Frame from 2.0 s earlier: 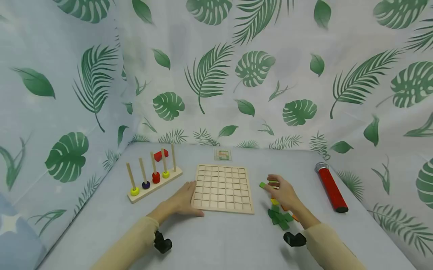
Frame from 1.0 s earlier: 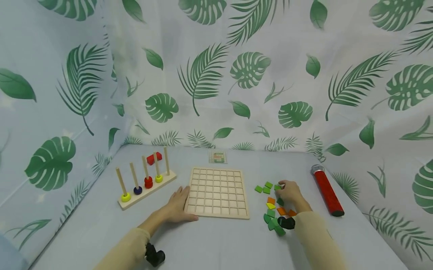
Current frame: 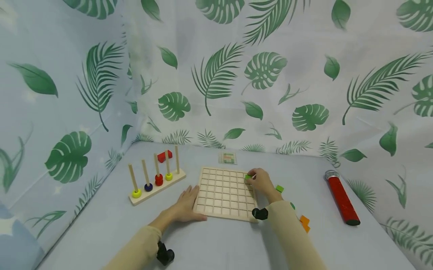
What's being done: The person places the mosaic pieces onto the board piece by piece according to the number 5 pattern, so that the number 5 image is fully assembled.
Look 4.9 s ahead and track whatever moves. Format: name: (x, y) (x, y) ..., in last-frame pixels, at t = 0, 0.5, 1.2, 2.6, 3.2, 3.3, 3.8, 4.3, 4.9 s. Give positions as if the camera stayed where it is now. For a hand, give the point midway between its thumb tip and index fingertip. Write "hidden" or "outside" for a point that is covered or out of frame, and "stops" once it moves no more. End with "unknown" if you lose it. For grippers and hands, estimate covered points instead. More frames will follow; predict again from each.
light green square tile: (280, 189) (280, 189) (280, 189) (280, 189) (279, 189) (281, 188) (270, 180) (245, 176) (233, 178)
right hand: (254, 177) (246, 179) (246, 179) (290, 189) (288, 189) (289, 189) (278, 181) (253, 177) (241, 177)

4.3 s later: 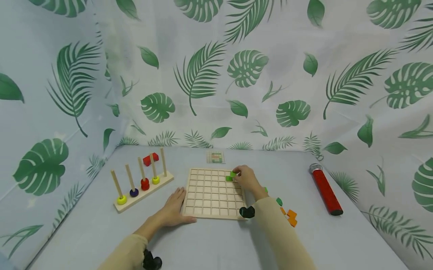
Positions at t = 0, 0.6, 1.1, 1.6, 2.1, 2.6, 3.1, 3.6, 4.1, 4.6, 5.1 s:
light green square tile: (233, 175) (221, 177) stops
light green square tile: (266, 190) (266, 190) (266, 190) (266, 190) (266, 190) (266, 190) (266, 190) (264, 190) (265, 186) (253, 178) (228, 177)
right hand: (241, 174) (229, 176) (229, 177) (229, 177) (234, 175) (253, 177) (275, 185) (272, 189) (273, 186) (260, 179) (237, 177)

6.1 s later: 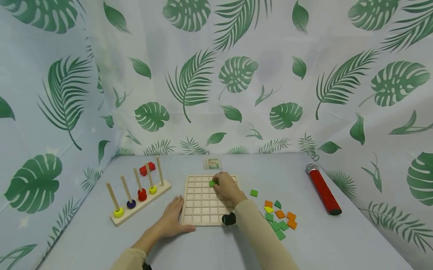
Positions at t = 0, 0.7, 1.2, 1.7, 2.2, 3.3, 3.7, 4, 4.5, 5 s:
dark green quarter-circle tile: (266, 223) (266, 223) (266, 223) (266, 223) (266, 223) (266, 224) (265, 223) (263, 222) (256, 212) (232, 190)
right hand: (220, 183) (220, 183) (222, 181) (242, 180) (260, 193) (271, 224) (268, 223) (267, 222) (260, 213) (237, 190)

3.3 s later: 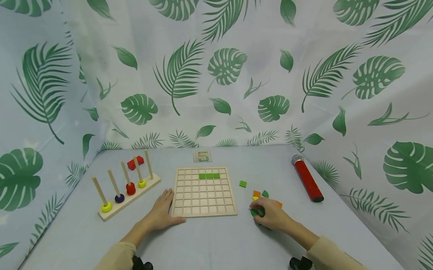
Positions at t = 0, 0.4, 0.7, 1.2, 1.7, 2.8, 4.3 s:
dark green quarter-circle tile: (254, 212) (253, 212) (252, 211) (244, 202) (221, 182) (200, 175) (195, 175)
right hand: (259, 212) (256, 211) (255, 211) (249, 203) (226, 181) (202, 173) (199, 175)

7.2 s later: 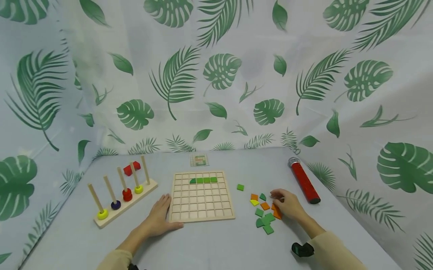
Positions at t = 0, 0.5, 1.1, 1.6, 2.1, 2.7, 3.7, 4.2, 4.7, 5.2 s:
orange square tile: (275, 208) (274, 208) (275, 207) (275, 204) (267, 194) (231, 184) (193, 184) stops
right hand: (278, 195) (279, 200) (281, 204) (277, 204) (270, 192) (235, 183) (197, 184) (198, 184) (213, 184) (247, 187)

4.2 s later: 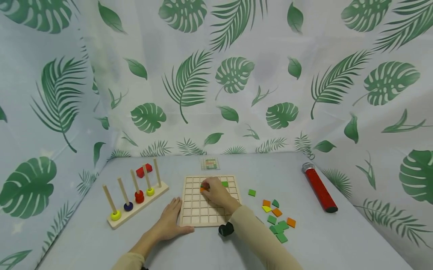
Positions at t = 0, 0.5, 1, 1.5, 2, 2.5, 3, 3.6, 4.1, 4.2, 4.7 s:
orange square tile: (291, 222) (291, 222) (291, 222) (291, 222) (291, 223) (291, 216) (271, 204) (238, 197) (216, 195) (214, 194) (210, 195)
right hand: (209, 188) (224, 188) (259, 193) (295, 208) (298, 218) (298, 213) (279, 201) (246, 194) (224, 191) (222, 191) (218, 191)

